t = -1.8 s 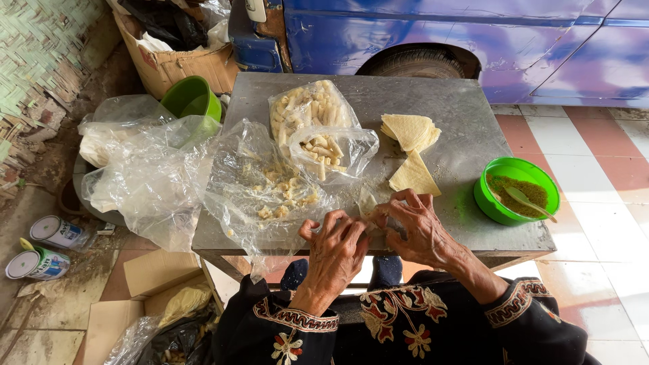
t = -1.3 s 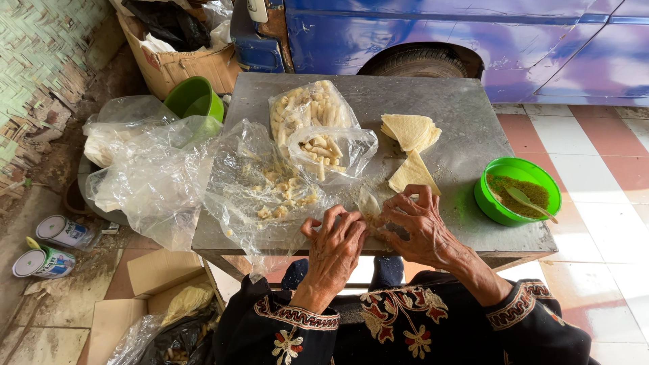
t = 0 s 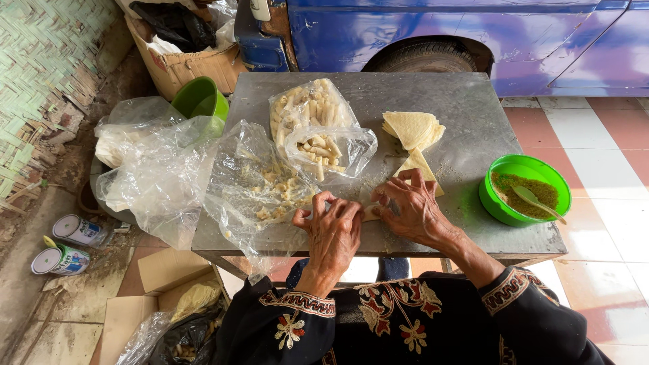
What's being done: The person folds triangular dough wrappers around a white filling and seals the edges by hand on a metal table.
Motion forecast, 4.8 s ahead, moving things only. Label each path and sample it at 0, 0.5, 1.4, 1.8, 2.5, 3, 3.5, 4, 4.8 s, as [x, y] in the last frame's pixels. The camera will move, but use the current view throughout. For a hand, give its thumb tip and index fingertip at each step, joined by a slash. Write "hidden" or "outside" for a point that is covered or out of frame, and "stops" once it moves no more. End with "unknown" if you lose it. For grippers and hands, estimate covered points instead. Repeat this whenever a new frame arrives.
small rolled dough wrapper: [369, 210] [368, 210] [369, 209] [368, 206] [368, 206] [368, 205] [365, 204] [366, 201] [361, 188]
left hand: [358, 215]/[360, 209] [361, 223]/[360, 217] [367, 223]/[362, 217] [360, 220]/[365, 209] [362, 218]/[363, 211] [364, 219]/[363, 208] [359, 213]/[360, 210] [358, 211]/[357, 207] [343, 216]/[354, 185]
right hand: [378, 212]/[377, 200] [378, 225]/[372, 211] [374, 216]/[371, 206] [381, 215]/[375, 205] [379, 212]/[375, 203] [380, 209]/[372, 197] [378, 206]/[372, 199] [379, 207]/[371, 195] [375, 201]/[363, 189]

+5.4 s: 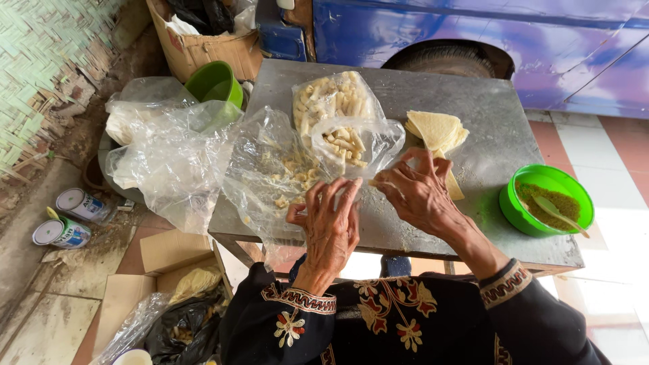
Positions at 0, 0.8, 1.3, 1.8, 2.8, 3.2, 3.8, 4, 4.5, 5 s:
small rolled dough wrapper: [368, 182] [368, 205] [374, 148] hidden hidden hidden hidden hidden hidden hidden
left hand: [354, 204]/[358, 177] [354, 215]/[351, 197] [397, 246]/[392, 234] [391, 273]/[389, 268] [429, 297]/[434, 298] [284, 154]/[304, 152] [481, 261]/[473, 256] [513, 296]/[502, 291] [504, 318]/[516, 305] [444, 312]/[446, 305]
right hand: [382, 192]/[377, 181] [369, 221]/[364, 196] [378, 155]/[383, 139] [353, 215]/[346, 198] outside outside outside outside [377, 333]/[374, 290] outside/[226, 351]

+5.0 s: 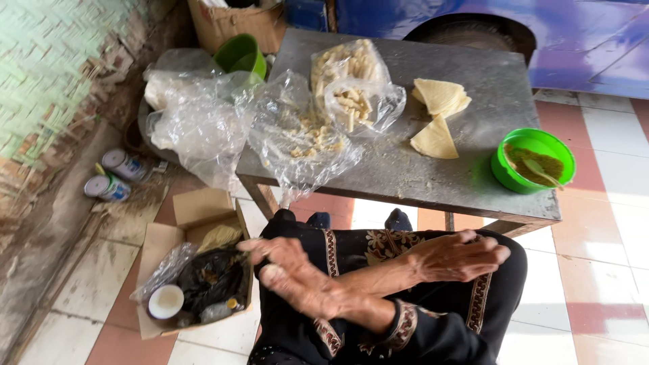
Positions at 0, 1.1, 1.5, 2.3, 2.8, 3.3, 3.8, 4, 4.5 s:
triangular dough wrapper: hidden [433, 124] [434, 125] [466, 101] [435, 133] [418, 130] [419, 132] [419, 135] [423, 123]
left hand: [437, 261]/[440, 255] [408, 163]/[415, 145] [413, 163]/[420, 141] [417, 164]/[417, 145] [428, 146]/[423, 125] [404, 133]/[404, 124] [397, 139]/[404, 127] stops
right hand: [267, 277]/[246, 250] [437, 140]/[437, 134] [435, 148]/[437, 141] [487, 100]/[482, 103] [451, 126]/[446, 123] [432, 134]/[424, 140] [440, 125]/[430, 127] [440, 127]/[426, 135] [454, 114]/[442, 121]

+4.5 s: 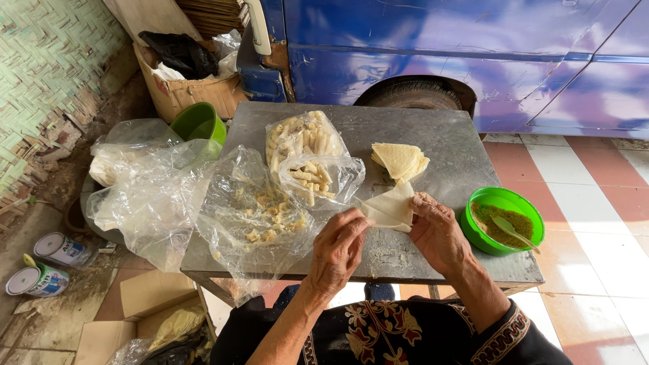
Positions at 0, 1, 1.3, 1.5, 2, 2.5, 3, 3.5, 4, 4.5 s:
triangular dough wrapper: [388, 210] [416, 205] [368, 220] [353, 232] [353, 255] [347, 246] [351, 251] [352, 268] [345, 269] [306, 272]
left hand: [365, 228]/[370, 218] [396, 221]/[398, 208] [367, 232]/[368, 207] [352, 236]/[367, 225] [349, 254]/[351, 250] [334, 250]/[335, 246] [345, 258]/[340, 255] [343, 266]/[340, 260] [342, 276]/[337, 262] [309, 268]/[295, 262]
right hand: [418, 200]/[407, 205] [427, 201]/[429, 203] [374, 251]/[368, 240] [364, 249]/[359, 239] [356, 242]/[356, 241] [359, 235]/[356, 227] [353, 227]/[348, 213] [317, 226]/[300, 222] [326, 235]/[297, 224] [306, 244]/[292, 232]

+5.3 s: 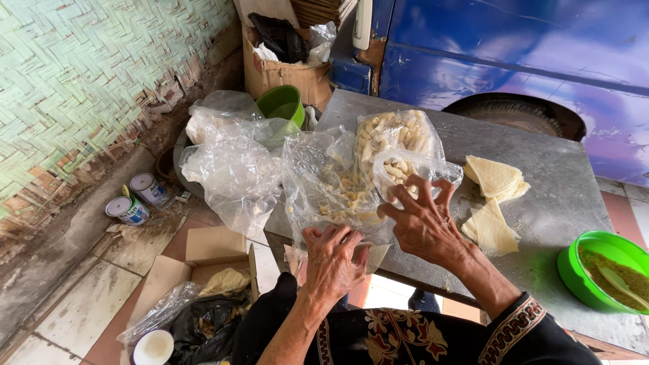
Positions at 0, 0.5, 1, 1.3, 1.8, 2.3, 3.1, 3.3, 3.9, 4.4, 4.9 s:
triangular dough wrapper: [373, 254] [380, 255] [408, 261] [428, 252] [426, 245] [426, 247] [427, 252] [426, 244] [426, 242] [434, 254] [434, 254]
pale plastic spoon: [624, 287] [624, 287] [624, 287] [624, 287] [624, 287] [624, 287] [624, 287] [624, 287] [624, 287] [624, 287] [616, 272]
left hand: [363, 250]/[360, 240] [371, 248]/[369, 238] [397, 257]/[398, 250] [418, 259]/[419, 243] [417, 258]/[413, 251] [419, 261]/[413, 251] [420, 262]/[414, 254] [419, 260]/[413, 252] [412, 253]/[415, 238] [418, 261]/[424, 243] [438, 277]/[427, 253]
right hand: [401, 216]/[384, 212] [406, 229]/[393, 217] [421, 258]/[422, 231] [434, 239]/[445, 214] [451, 244]/[438, 225] [457, 248]/[437, 233] [454, 247]/[434, 233] [456, 259]/[432, 244] [447, 258]/[439, 238] [531, 278]/[534, 257] [625, 284]/[625, 266]

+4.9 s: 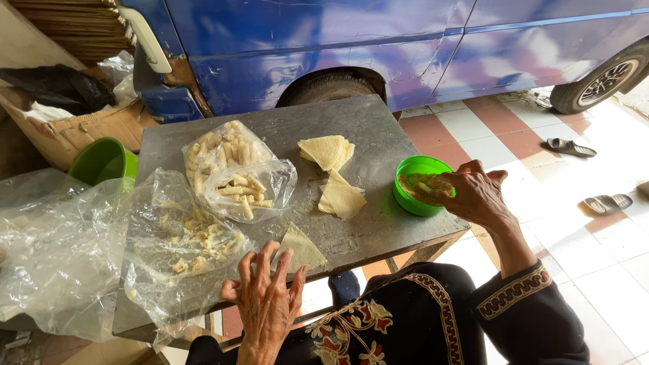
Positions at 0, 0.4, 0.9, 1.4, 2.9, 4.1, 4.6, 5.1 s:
pale plastic spoon: [430, 190] [435, 189] [426, 186] [434, 182] [346, 221] [407, 197] stops
left hand: [306, 272]/[289, 255] [304, 275]/[287, 260] [298, 276]/[277, 256] [290, 274]/[275, 257] [273, 272]/[273, 266] [284, 266]/[278, 262] [282, 265]/[277, 260] [287, 273]/[280, 257]
right hand: [437, 197]/[433, 183] [442, 194]/[441, 189] [429, 180]/[426, 180] [444, 175]/[442, 174] [366, 215]/[370, 213] [322, 262]/[319, 251] [321, 260]/[313, 253] [310, 266]/[299, 257]

